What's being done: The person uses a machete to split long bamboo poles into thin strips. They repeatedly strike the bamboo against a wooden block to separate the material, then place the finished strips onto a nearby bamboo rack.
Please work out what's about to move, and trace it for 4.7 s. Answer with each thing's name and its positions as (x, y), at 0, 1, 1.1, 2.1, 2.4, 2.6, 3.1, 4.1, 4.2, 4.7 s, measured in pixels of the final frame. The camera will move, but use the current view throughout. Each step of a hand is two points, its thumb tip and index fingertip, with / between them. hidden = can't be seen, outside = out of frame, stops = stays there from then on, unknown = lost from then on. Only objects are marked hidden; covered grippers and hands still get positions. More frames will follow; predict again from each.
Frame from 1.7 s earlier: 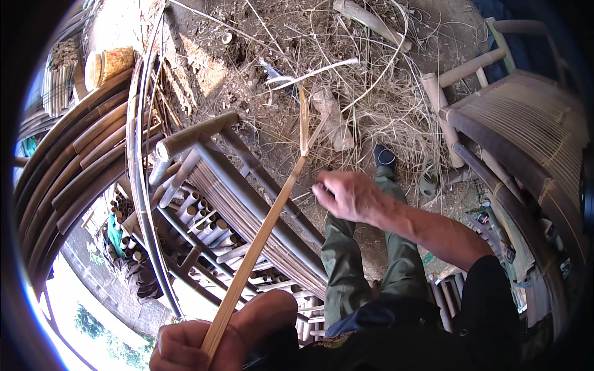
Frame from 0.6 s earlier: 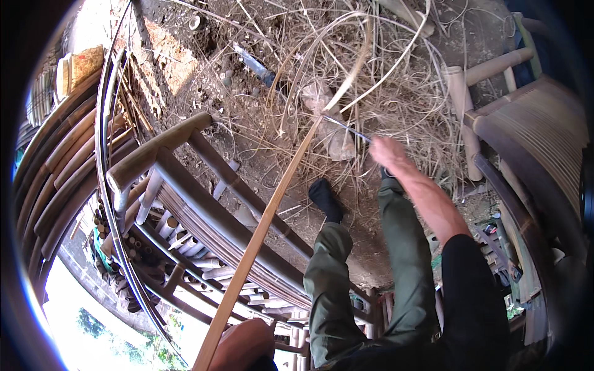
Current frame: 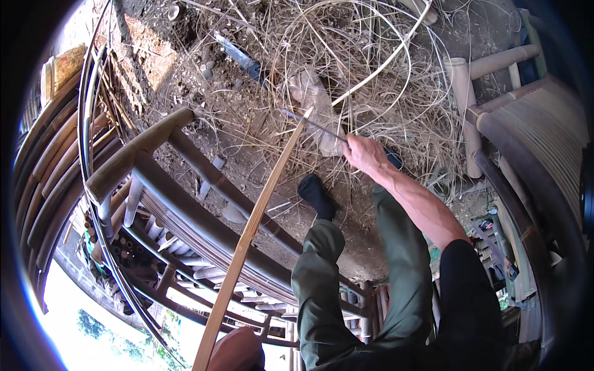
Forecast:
long thin bamboo strip: (243, 249) outside outside outside outside outside outside outside outside outside
machete with wooden handle: (325, 130) (482, 367) hidden outside outside hidden outside hidden hidden outside
right hand: (346, 147)/(353, 149) outside/(374, 346) unknown

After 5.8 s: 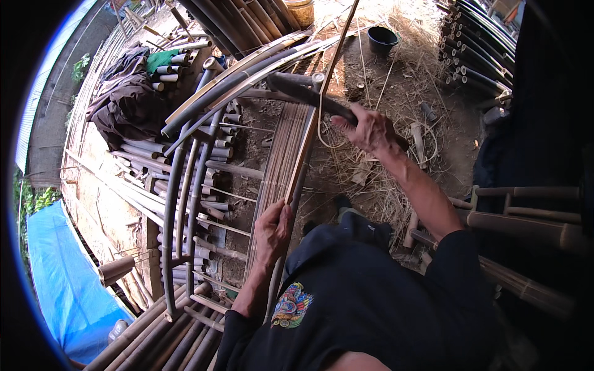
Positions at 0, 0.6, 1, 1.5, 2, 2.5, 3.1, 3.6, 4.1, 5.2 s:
long thin bamboo strip: (308, 134) (321, 133) (341, 144) (326, 136) (321, 123) (332, 148) (319, 117) (340, 121) (345, 154) (252, 217)
machete with wooden handle: (321, 102) (297, 186) (379, 65) (336, 129) (300, 171) (375, 55) (309, 142) (340, 94) (452, 42) (288, 23)
left hand: (288, 208)/(288, 202) (290, 215)/(293, 207) (284, 259)/(288, 251) (314, 179)/(324, 177) (302, 196)/(302, 185) (281, 264)/(282, 256) (293, 195)/(301, 190) (309, 208)/(311, 201) (277, 289)/(280, 284) (234, 233)/(244, 245)
right hand: (336, 120)/(356, 121) (317, 194)/(339, 177) (385, 89)/(396, 102) (326, 140)/(337, 141) (324, 161)/(343, 147) (394, 78)/(408, 86) (335, 158)/(353, 150) (359, 120)/(375, 122) (449, 49)/(440, 63) (276, 47)/(286, 46)

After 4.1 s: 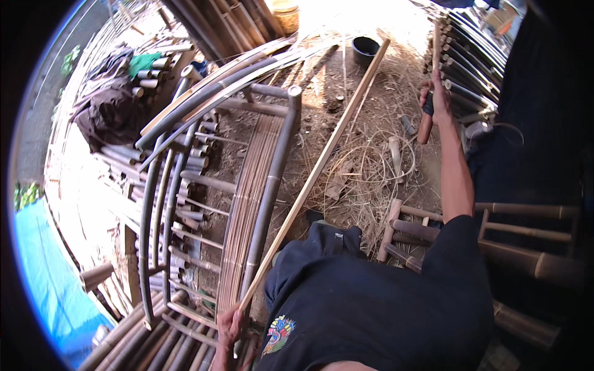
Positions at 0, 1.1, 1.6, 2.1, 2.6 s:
long thin bamboo strip: (311, 180) (220, 237) (209, 211) (231, 175) (238, 178)
machete with wooden handle: (435, 63) (253, 43) (239, 53) (246, 78) (255, 131)
left hand: (241, 310)/(244, 304) (203, 251)/(213, 262) (199, 227)/(204, 231) (217, 207)/(221, 215) (223, 202)/(227, 211)
right hand: (431, 71)/(419, 85) (241, 70)/(252, 67) (232, 75)/(238, 80) (258, 98)/(255, 83) (267, 141)/(262, 133)

